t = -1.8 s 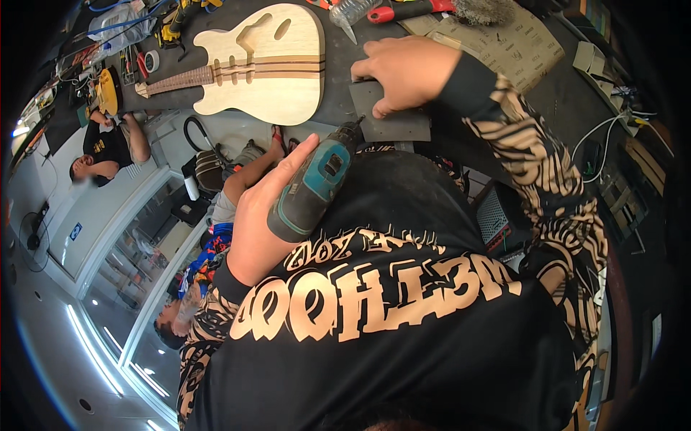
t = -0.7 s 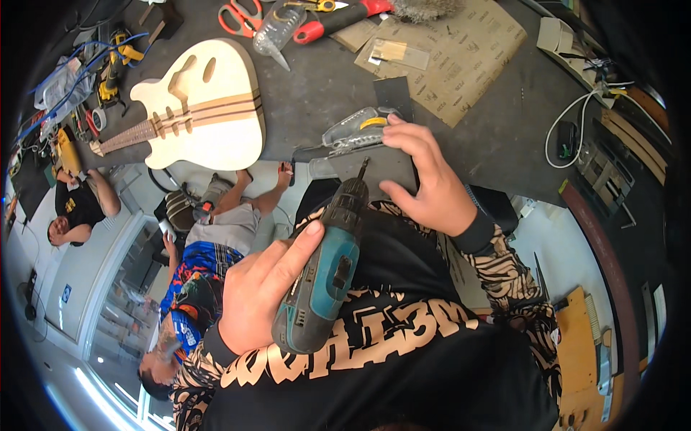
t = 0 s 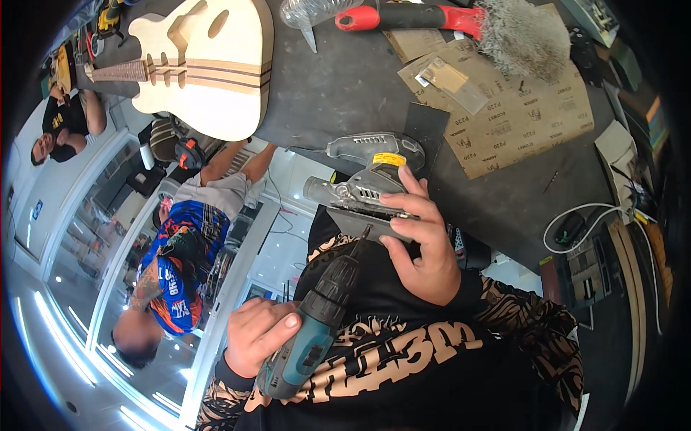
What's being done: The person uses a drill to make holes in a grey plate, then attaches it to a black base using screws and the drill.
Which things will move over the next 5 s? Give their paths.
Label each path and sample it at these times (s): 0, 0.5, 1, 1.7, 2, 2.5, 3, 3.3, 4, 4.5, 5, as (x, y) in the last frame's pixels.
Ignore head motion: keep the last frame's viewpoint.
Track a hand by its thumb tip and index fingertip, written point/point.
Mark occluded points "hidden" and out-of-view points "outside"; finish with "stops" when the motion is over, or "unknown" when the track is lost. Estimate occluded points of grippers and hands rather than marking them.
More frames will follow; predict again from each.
teal cordless drill: (311, 332) (312, 338) (321, 337) (321, 337) (312, 331) (302, 320) (301, 320) (300, 320) (299, 317) (298, 317) (290, 309)
left hand: (301, 333)/(300, 312) (307, 339)/(299, 321) (318, 347)/(307, 304) (319, 345)/(307, 293) (316, 346)/(297, 287) (314, 337)/(283, 277) unknown
right hand: (388, 235)/(394, 224) (386, 237)/(396, 232) (384, 205)/(384, 196) (382, 198)/(384, 186) (383, 199)/(385, 175) (381, 196)/(382, 174) (381, 198)/(378, 181) stops

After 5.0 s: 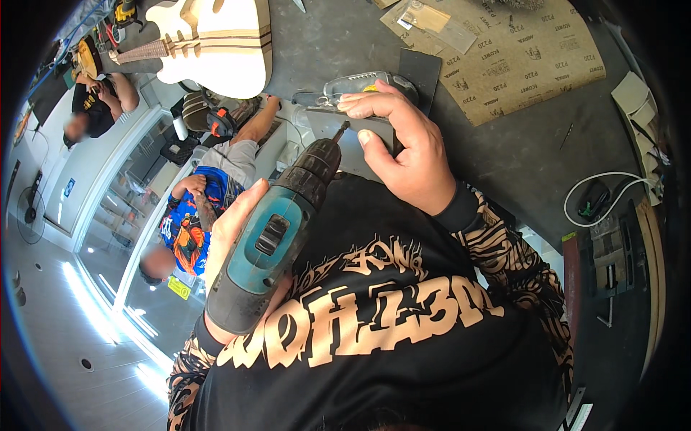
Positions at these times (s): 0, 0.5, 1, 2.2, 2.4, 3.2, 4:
teal cordless drill: (270, 235) (258, 244) (239, 254) (300, 247) (298, 248) (308, 265) (305, 268)
palm sander with grey plate: (354, 125) (351, 128) (332, 154) (339, 140) (337, 142) (337, 149) (331, 154)
left hand: (287, 250)/(256, 186) (289, 266)/(243, 191) (258, 272)/(226, 227) (303, 258)/(288, 218) (303, 256)/(286, 217) (302, 270)/(307, 229) (304, 271)/(300, 227)
right hand: (367, 133)/(355, 112) (371, 131)/(362, 106) (349, 96)/(331, 68) (337, 111)/(345, 60) (333, 115)/(341, 66) (321, 120)/(357, 90) (317, 124)/(345, 98)

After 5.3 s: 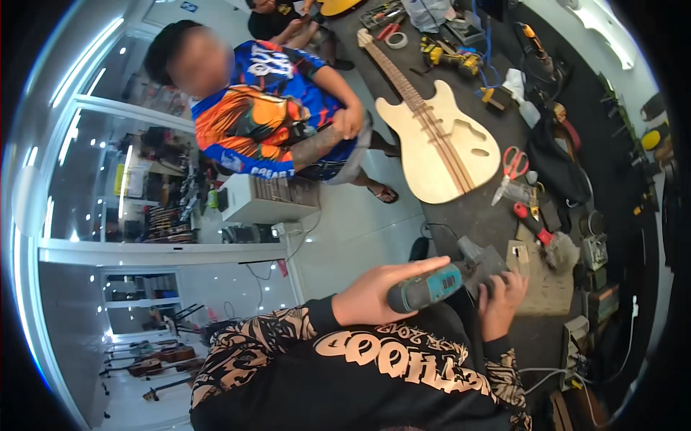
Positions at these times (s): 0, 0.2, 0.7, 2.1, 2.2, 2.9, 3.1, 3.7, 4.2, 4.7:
teal cordless drill: (432, 287) (408, 271) (479, 240) (484, 232) (487, 233) (484, 238) (484, 239) (483, 239) (483, 240) (476, 236)
small dark screw: hidden hidden hidden (545, 272) (544, 273) (510, 268) (510, 268) stops
left hand: (415, 309)/(446, 260) (404, 290)/(422, 248) (470, 265)/(487, 218) (478, 255)/(484, 204) (480, 257)/(487, 205) (473, 256)/(484, 208) (475, 258)/(483, 210) (478, 261)/(482, 208) (478, 261)/(482, 208) (472, 263)/(479, 211)
right hand: (479, 289)/(491, 272) (468, 289)/(493, 264) (477, 289)/(510, 276) (539, 274)/(543, 276) (541, 273)/(543, 276) (512, 271)/(512, 270) (510, 271)/(511, 271) (505, 271)/(511, 268) stops

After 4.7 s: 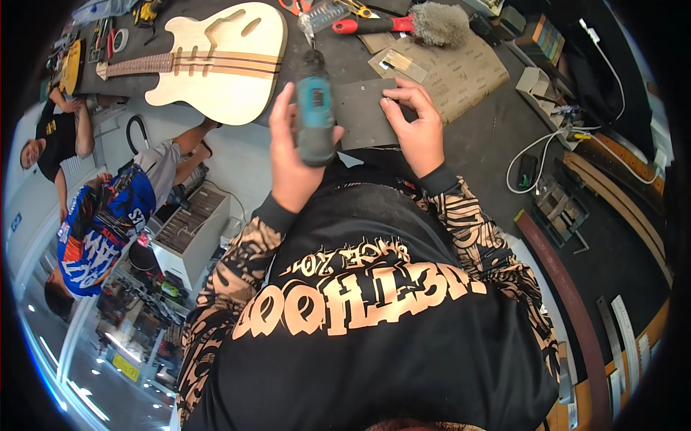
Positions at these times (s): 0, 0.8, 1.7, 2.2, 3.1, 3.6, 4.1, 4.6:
teal cordless drill: (314, 110) (324, 157) (323, 156) (344, 163) (351, 162) (352, 160) (352, 157) (363, 160)
small dark screw: (383, 96) (375, 111) (373, 113) (373, 117) hidden hidden hidden hidden
left hand: (342, 136)/(287, 86) (322, 192)/(334, 113) (328, 194)/(326, 120) (338, 193)/(356, 113) (343, 193)/(361, 113) (345, 192)/(363, 112) (348, 187)/(366, 108) (352, 192)/(378, 112)
right hand: (384, 102)/(387, 92) (378, 113)/(381, 107) (378, 116)/(379, 106) (376, 121)/(379, 112) (372, 127)/(374, 97) stops

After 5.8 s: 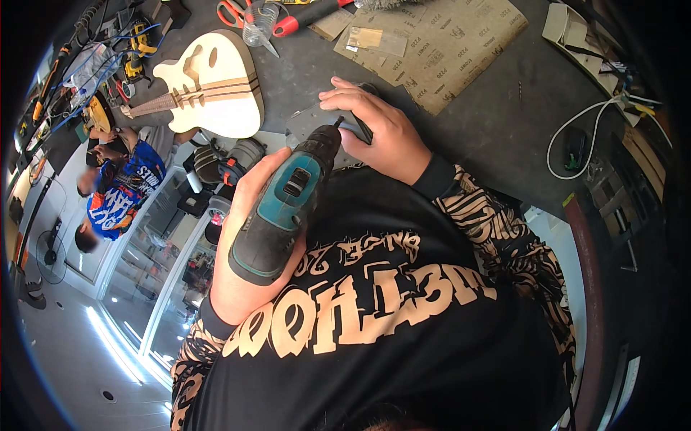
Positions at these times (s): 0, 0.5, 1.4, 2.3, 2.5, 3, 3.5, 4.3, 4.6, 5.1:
teal cordless drill: (283, 200) (268, 192) (285, 134) (284, 123) (278, 117) (272, 116) (284, 125) (321, 109) (309, 112) (281, 120)
palm sander with grey plate: hidden (321, 120) (333, 151) (333, 147) (333, 147) (333, 147) (336, 147) (408, 236) (365, 246) (253, 211)
fluffy brush with red handle: (345, 3) (345, 3) (345, 3) outside outside stops
left hand: (291, 226)/(282, 152) (291, 231)/(268, 155) (320, 144)/(262, 114) (318, 135)/(266, 101) (313, 130)/(266, 96) (306, 132)/(261, 100) (320, 135)/(278, 103) (312, 118)/(315, 83) (322, 128)/(301, 96) (291, 134)/(313, 128)

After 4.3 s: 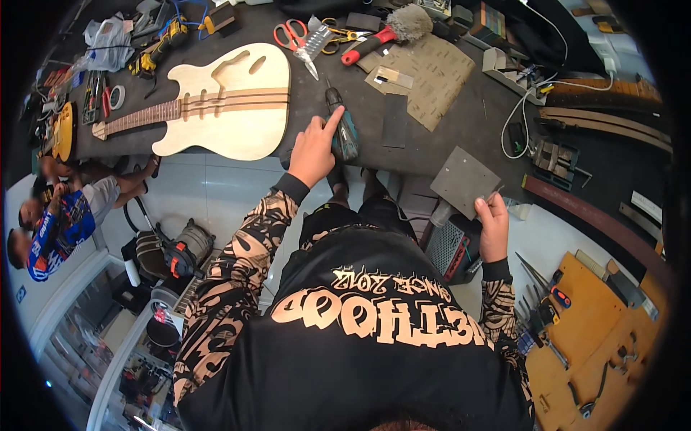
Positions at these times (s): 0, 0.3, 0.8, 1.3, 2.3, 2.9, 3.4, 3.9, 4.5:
teal cordless drill: (343, 131) (344, 123) (342, 108) stops
palm sander with grey plate: (465, 183) (442, 194) (331, 165) (277, 190) (359, 136) (416, 118) (403, 121) (415, 120) (410, 122)
fluffy brush with red handle: (387, 34) (387, 34) (387, 34) (388, 39) (425, 74) stops
small dark screw: hidden hidden hidden hidden (392, 25) (423, 90) (408, 97) (422, 123) (420, 122)
left hand: (324, 148)/(341, 108) (342, 150)/(341, 107) (317, 149)/(340, 143) (273, 181)/(291, 157) (325, 144)/(344, 139) (386, 139)/(377, 112) (380, 122)/(369, 106) (388, 123)/(376, 107) (388, 121)/(377, 104)
right hand: (477, 197)/(477, 205) (456, 205)/(463, 215) (365, 162)/(373, 169) (413, 31)/(394, 16) (390, 25)/(394, 25) (445, 84)/(435, 86) (422, 97)/(417, 99) (426, 127)/(428, 124) (420, 127)/(425, 123)

